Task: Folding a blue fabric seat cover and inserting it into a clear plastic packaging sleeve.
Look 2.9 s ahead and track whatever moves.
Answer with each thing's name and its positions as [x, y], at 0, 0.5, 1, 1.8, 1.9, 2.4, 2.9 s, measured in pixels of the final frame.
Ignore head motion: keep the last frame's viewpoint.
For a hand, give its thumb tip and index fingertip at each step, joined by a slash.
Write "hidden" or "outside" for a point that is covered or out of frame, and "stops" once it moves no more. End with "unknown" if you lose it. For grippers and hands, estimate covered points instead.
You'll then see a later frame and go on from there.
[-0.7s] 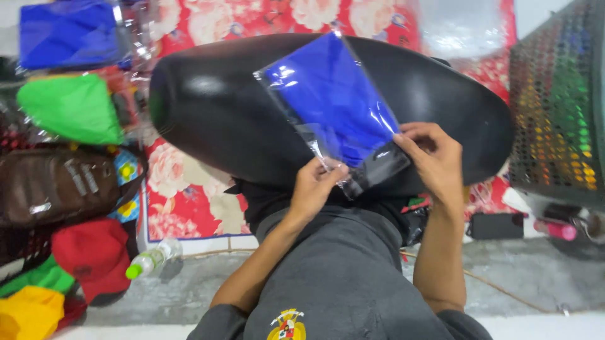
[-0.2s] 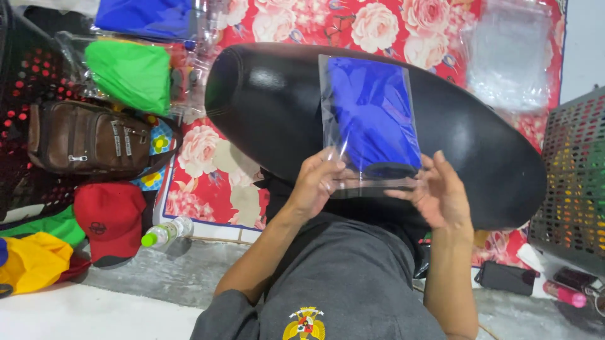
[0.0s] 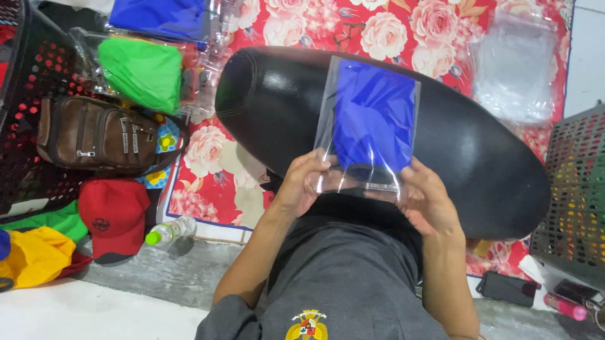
blue seat cover in clear plastic sleeve: [372, 125] [373, 122] [334, 29] outside outside outside outside
left hand: [330, 162]/[323, 167] [297, 116]/[334, 135] [308, 45]/[301, 21] outside outside outside outside
right hand: [406, 172]/[393, 158] [385, 167]/[397, 121] [367, 46]/[370, 11] [480, 104]/[513, 95] [478, 117]/[505, 109] [473, 116]/[494, 103] [468, 113]/[492, 101]

